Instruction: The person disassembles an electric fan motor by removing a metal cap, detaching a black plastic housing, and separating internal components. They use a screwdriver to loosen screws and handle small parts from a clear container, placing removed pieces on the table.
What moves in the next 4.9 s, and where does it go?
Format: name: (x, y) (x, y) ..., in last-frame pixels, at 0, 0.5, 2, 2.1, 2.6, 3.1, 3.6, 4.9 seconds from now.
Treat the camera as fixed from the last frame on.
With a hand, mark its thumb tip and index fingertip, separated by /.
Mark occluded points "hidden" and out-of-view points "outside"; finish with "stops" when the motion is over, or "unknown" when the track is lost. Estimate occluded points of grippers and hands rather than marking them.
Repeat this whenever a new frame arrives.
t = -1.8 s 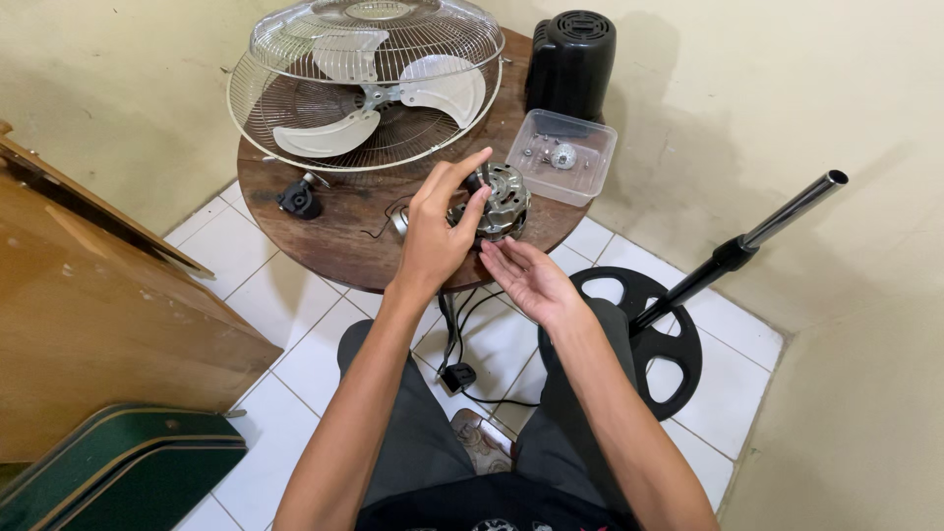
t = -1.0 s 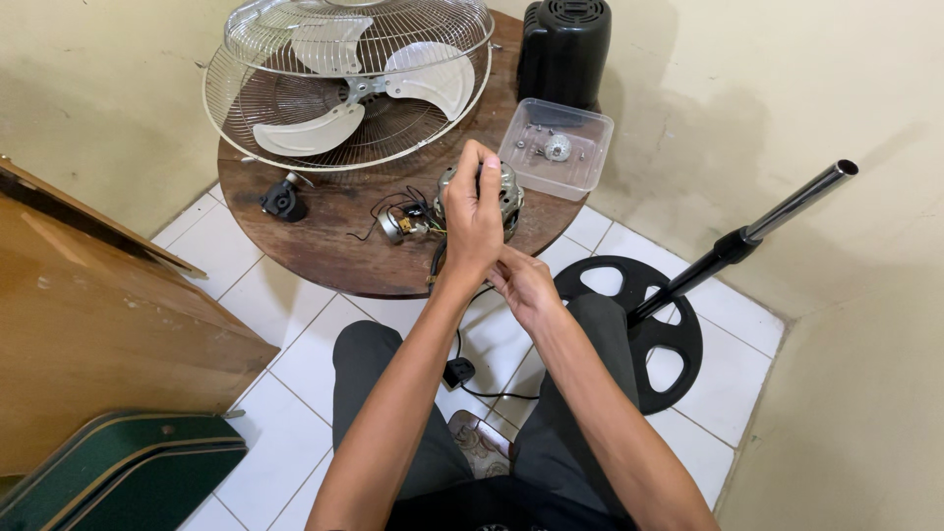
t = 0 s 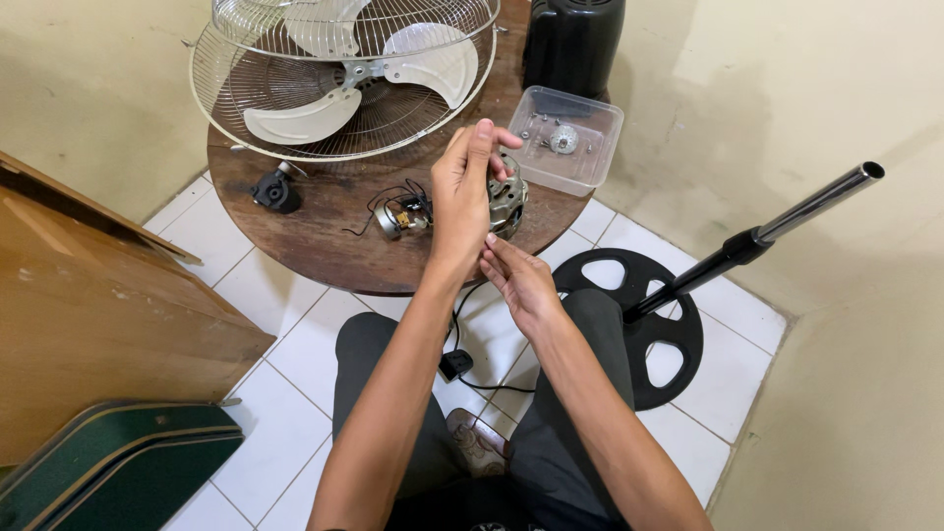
black-handled screwdriver: (474, 161) (471, 156) (485, 179) (485, 179) (496, 188) hidden hidden (492, 175)
left hand: (481, 130)/(510, 162) (463, 118)/(466, 169) (483, 150)/(488, 192) (485, 154)/(485, 194) (501, 159)/(505, 191) (498, 166)/(504, 206) (470, 144)/(494, 172) (493, 144)/(498, 169)

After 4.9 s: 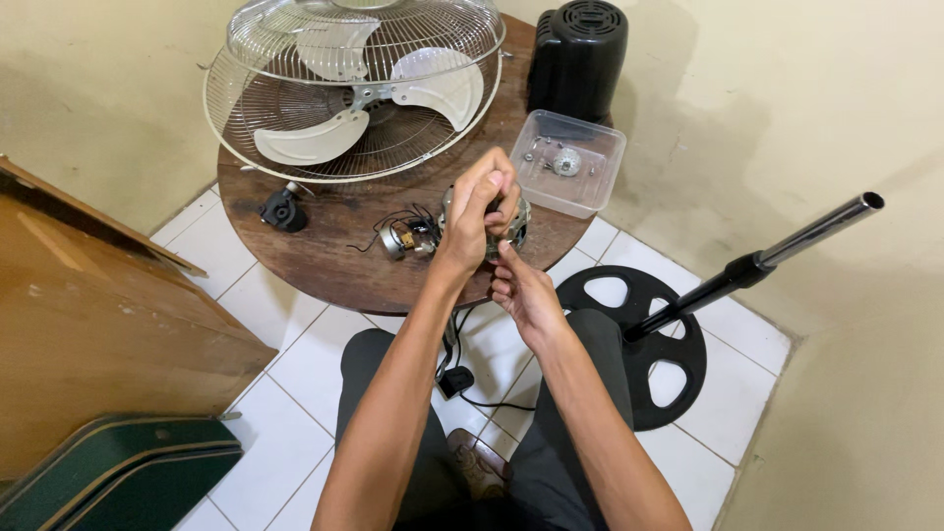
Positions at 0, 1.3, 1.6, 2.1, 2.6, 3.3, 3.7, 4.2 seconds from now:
black-handled screwdriver: (494, 204) (477, 201) (465, 186) hidden hidden (510, 195) (487, 211) (448, 258)
left hand: (496, 174)/(500, 197) (462, 158)/(477, 183) (449, 152)/(466, 186) (516, 162)/(513, 207) (489, 175)/(500, 216) (518, 165)/(504, 205) (517, 197)/(499, 212) (481, 258)/(472, 240)
right hand: (505, 246)/(494, 264) (506, 240)/(502, 260) (507, 240)/(500, 259) (508, 241)/(506, 261) (508, 245)/(502, 260) (519, 240)/(510, 260) (522, 235)/(514, 257) (521, 235)/(521, 254)

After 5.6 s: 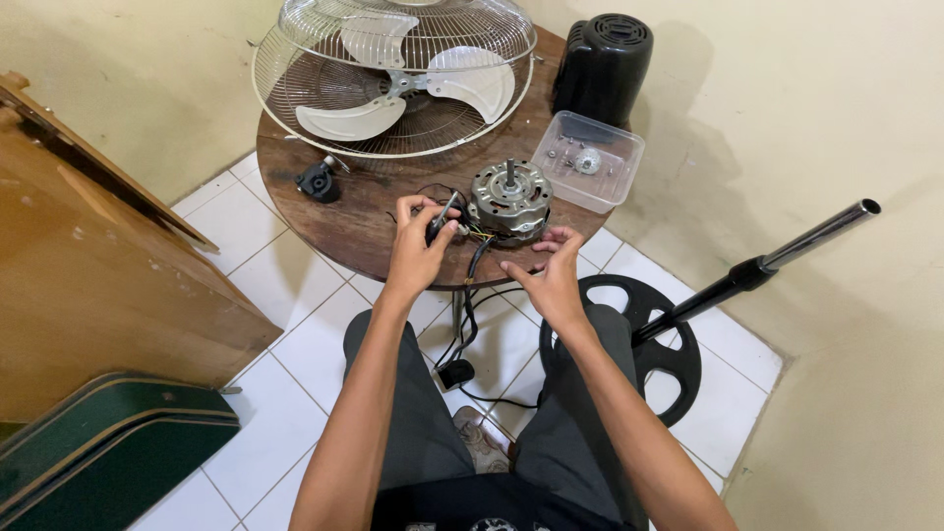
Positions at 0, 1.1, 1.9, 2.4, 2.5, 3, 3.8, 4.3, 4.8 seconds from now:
black-handled screwdriver: (440, 220) (418, 221) (305, 196) (309, 195) (314, 189) (325, 187) (378, 215) (396, 205) (422, 189)
black plastic fan neck joint with metal link: (319, 181) (319, 181) (319, 181) (331, 185) (335, 182) (340, 185) (402, 206) (425, 193) (451, 175)
left hand: (455, 225)/(453, 215) (443, 225)/(442, 215) (344, 192)/(320, 172) (350, 204)/(313, 179) (356, 205)/(306, 176) (365, 188)/(321, 188) (423, 233)/(399, 185) (445, 231)/(418, 168) (461, 192)/(454, 148)
right hand: (503, 265)/(551, 231) (507, 271)/(546, 245) (365, 212)/(350, 182) (354, 227)/(352, 189) (358, 223)/(357, 186) (381, 223)/(385, 186) (433, 196)/(434, 163) (442, 203)/(452, 158) (473, 190)/(485, 149)

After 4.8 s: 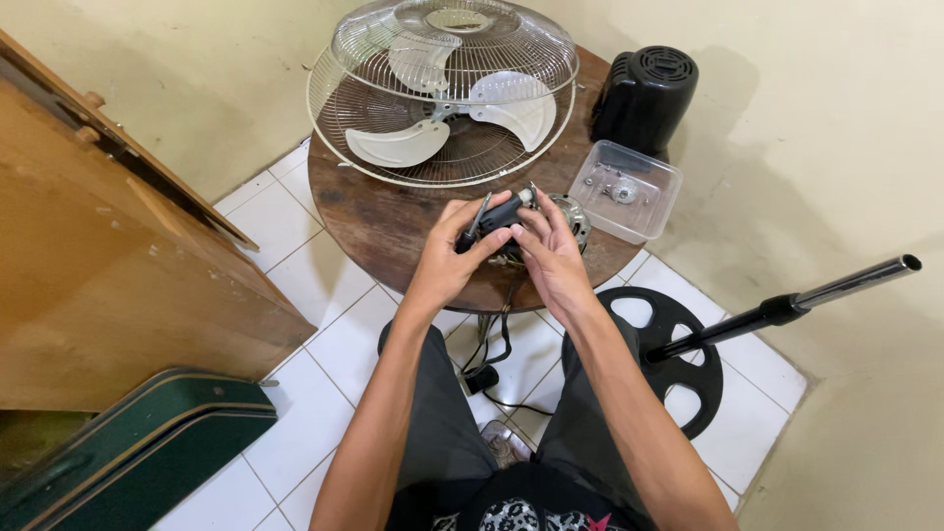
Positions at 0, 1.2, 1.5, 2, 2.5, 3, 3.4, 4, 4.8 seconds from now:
black-handled screwdriver: (472, 230) (595, 146) (591, 146) (567, 140) (517, 232) (475, 311) (487, 316) (504, 330) (520, 327)
black plastic fan neck joint with metal link: (500, 218) (619, 150) (615, 151) (596, 149) (562, 223) (515, 283) (521, 296) (537, 302) (554, 303)
metal pin with round disc head: (624, 190) (618, 197) (616, 199) (626, 192) (597, 250) (556, 306) (557, 314) (554, 311) (565, 298)
left hand: (509, 235)/(504, 193) (625, 160)/(612, 140) (620, 159)/(610, 140) (604, 146)/(589, 139) (553, 216)/(547, 203) (508, 294)/(494, 273) (523, 306)/(510, 267) (520, 306)/(525, 274) (567, 320)/(540, 278)
right hand: (516, 227)/(529, 186) (624, 202)/(627, 175) (613, 209)/(618, 186) (639, 193)/(637, 176) (619, 259)/(610, 227) (571, 322)/(572, 285) (567, 328)/(569, 291) (561, 327)/(581, 294) (577, 313)/(575, 297)

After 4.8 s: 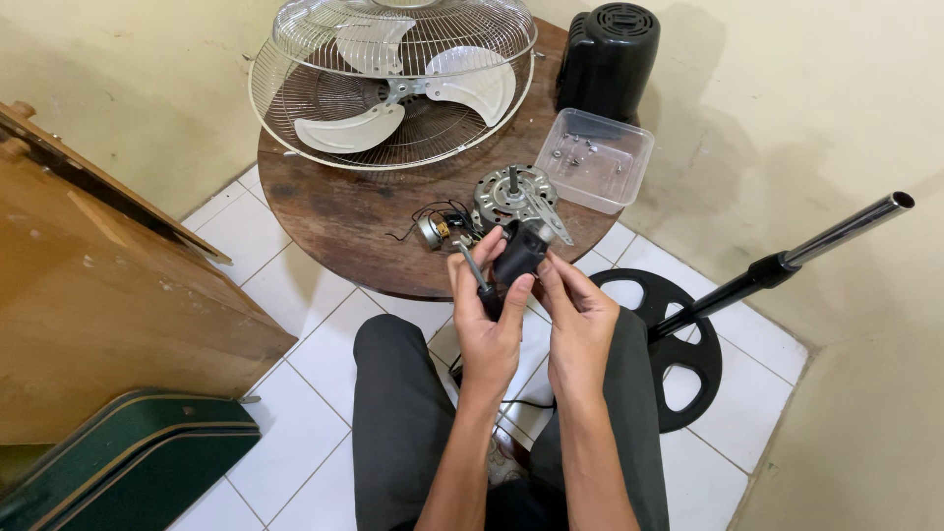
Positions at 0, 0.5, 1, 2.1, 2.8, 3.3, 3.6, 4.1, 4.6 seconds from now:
black-handled screwdriver: (484, 286) (477, 291) (504, 253) (551, 140) (552, 94) (536, 190) (517, 238) (505, 265) (508, 279)
black plastic fan neck joint with metal link: (518, 258) (544, 253) (552, 239) (610, 147) (611, 148) (594, 203) (580, 242) (559, 264) (552, 273)
small metal nut: hidden hidden hidden hidden (564, 122) (584, 191) (564, 238) (546, 256) (543, 272)
left hand: (531, 273)/(499, 233) (524, 279)/(506, 241) (542, 245)/(540, 230) (542, 166)/(545, 151) (567, 119)/(557, 110) (575, 192)/(576, 183) (556, 239)/(555, 230) (542, 264)/(540, 243) (543, 285)/(546, 253)
right hand: (547, 270)/(544, 255) (566, 261)/(554, 235) (550, 258)/(563, 226) (611, 144)/(619, 137) (606, 150)/(617, 139) (588, 211)/(603, 191) (569, 253)/(584, 227) (558, 267)/(565, 242) (556, 270)/(554, 251)

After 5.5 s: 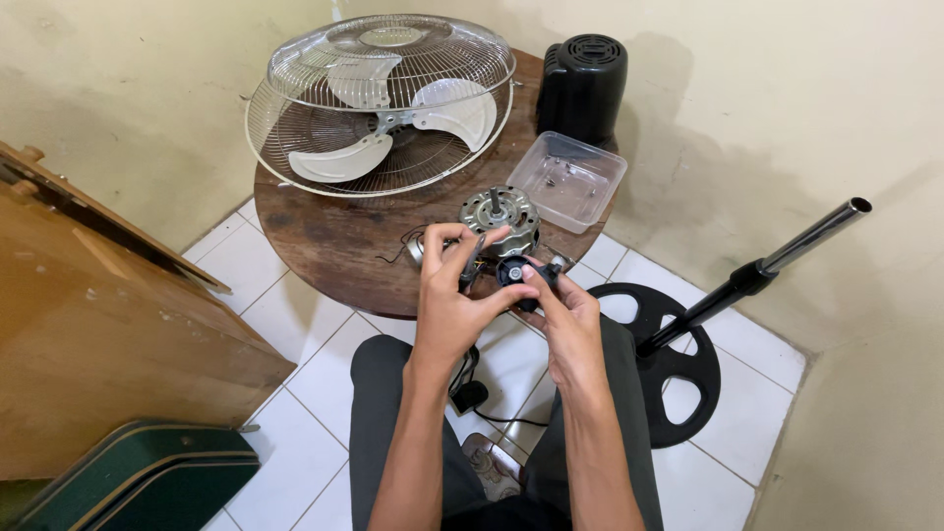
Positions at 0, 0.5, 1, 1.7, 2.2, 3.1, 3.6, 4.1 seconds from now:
black-handled screwdriver: (472, 265) (418, 269) (433, 272) (449, 269) (437, 269) (489, 260) (481, 277) (476, 284)
black plastic fan neck joint with metal link: (522, 280) (515, 276) (514, 264) (484, 256) (473, 255) (534, 246) stops
left hand: (527, 292)/(498, 233) (477, 255)/(449, 228) (496, 280)/(464, 231) (513, 283)/(485, 230) (503, 280)/(472, 228) (486, 274)/(499, 229) (496, 278)/(508, 249) (492, 282)/(506, 254)
right hand: (533, 274)/(524, 263) (527, 266)/(513, 259) (534, 254)/(513, 261) (534, 264)/(508, 247) (542, 262)/(516, 261) (558, 255)/(530, 242) (564, 256)/(539, 240) (556, 261)/(542, 234)

